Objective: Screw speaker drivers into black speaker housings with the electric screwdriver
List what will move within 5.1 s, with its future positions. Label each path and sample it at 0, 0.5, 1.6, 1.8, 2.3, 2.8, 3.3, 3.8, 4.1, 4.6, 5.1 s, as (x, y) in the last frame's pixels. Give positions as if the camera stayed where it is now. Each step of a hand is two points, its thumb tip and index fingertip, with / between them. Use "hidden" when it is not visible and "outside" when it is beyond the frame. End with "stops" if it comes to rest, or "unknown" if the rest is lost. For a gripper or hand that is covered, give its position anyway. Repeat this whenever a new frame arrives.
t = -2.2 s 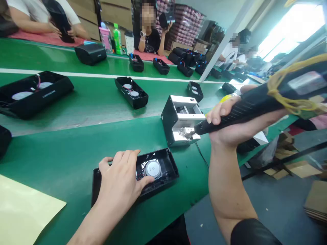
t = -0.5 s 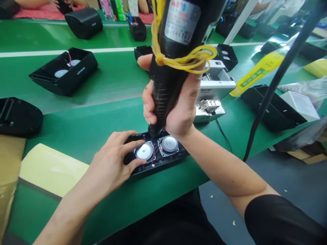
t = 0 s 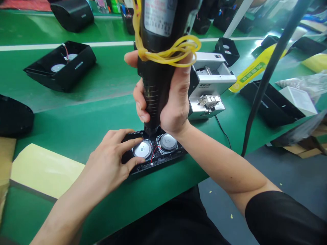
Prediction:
black electric screwdriver with yellow bands: (158, 58) (148, 60) hidden outside outside hidden hidden (74, 48) (74, 61) (77, 88) hidden
left hand: (144, 154)/(142, 140) (142, 153)/(142, 141) (139, 153)/(140, 141) (138, 153)/(139, 141) (134, 152)/(129, 133) (140, 156)/(127, 131) (141, 156)/(128, 140) (141, 156)/(127, 144) (139, 155)/(127, 140) (137, 154)/(125, 139) (133, 152)/(125, 135)
right hand: (189, 33)/(135, 73) (167, 55)/(138, 99) unknown

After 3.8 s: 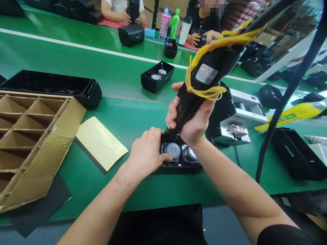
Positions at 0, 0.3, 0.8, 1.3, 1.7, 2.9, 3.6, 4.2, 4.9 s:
black electric screwdriver with yellow bands: (200, 85) (198, 90) (186, 101) outside outside hidden (290, 144) (291, 154) outside
black speaker housing with two drivers: (180, 154) (180, 154) (180, 154) (178, 155) (187, 152) (182, 151) stops
left hand: (169, 155)/(162, 141) (168, 154)/(162, 138) (166, 153)/(160, 137) (163, 150)/(160, 134) (185, 153)/(187, 141) (186, 163)/(195, 152) (185, 165)/(195, 151) (190, 165)/(195, 152) (185, 161)/(195, 151)
right hand: (218, 87)/(173, 88) (213, 96)/(170, 100) (206, 105)/(164, 116) outside/(299, 66) outside unknown

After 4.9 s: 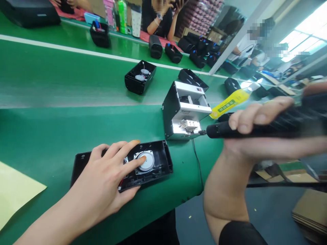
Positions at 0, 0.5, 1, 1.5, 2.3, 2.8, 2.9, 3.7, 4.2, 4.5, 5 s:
black electric screwdriver with yellow bands: (284, 121) (278, 96) (287, 132) hidden (160, 181) hidden hidden (298, 83) (304, 99) hidden (209, 149)
left hand: (133, 176)/(145, 160) (133, 176)/(145, 161) (127, 183)/(142, 161) (128, 186)/(142, 162) (130, 187)/(142, 162) (130, 186)/(140, 164) (129, 187)/(139, 165) (121, 178)/(141, 160) (120, 180)/(139, 160) (111, 188)/(125, 164) (115, 187)/(125, 165)
right hand: (322, 92)/(253, 93) outside/(249, 86) outside/(305, 90) unknown

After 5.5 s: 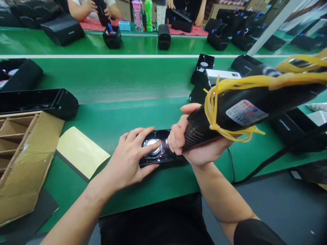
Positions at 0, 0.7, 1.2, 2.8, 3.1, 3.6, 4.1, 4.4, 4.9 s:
black electric screwdriver with yellow bands: (232, 116) (213, 132) (219, 123) outside outside outside hidden hidden (165, 122)
right hand: (240, 121)/(182, 110) (197, 141)/(168, 134) (251, 123)/(187, 112) outside/(312, 53) outside/(305, 57) outside/(306, 57) unknown

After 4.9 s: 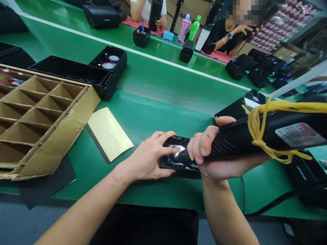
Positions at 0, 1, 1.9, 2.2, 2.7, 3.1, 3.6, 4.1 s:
black electric screwdriver with yellow bands: (258, 136) (252, 149) (249, 147) (245, 149) (243, 151) (249, 149) (259, 148) (252, 144)
black speaker housing with two drivers: (184, 155) (186, 156) (179, 155) (171, 153) (164, 151) (163, 149) (171, 153) (172, 153)
left hand: (172, 170)/(182, 153) (172, 170)/(182, 153) (161, 155)/(165, 152) (153, 150)/(155, 151) (147, 149)/(146, 153) (139, 143)/(144, 147) (151, 156)/(149, 160) (153, 158)/(152, 161)
right hand: (295, 149)/(221, 120) (257, 153)/(219, 131) (269, 156)/(224, 132) (266, 159)/(227, 132) (273, 171)/(230, 132) (291, 174)/(239, 137) (297, 154)/(250, 127) (289, 152)/(241, 126)

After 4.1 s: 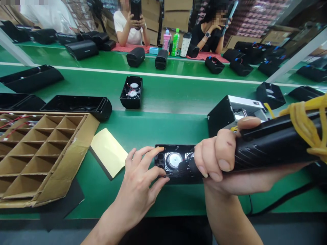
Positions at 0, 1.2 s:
black electric screwdriver with yellow bands: (276, 142) (274, 150)
left hand: (165, 173)/(164, 177) (174, 190)/(180, 158)

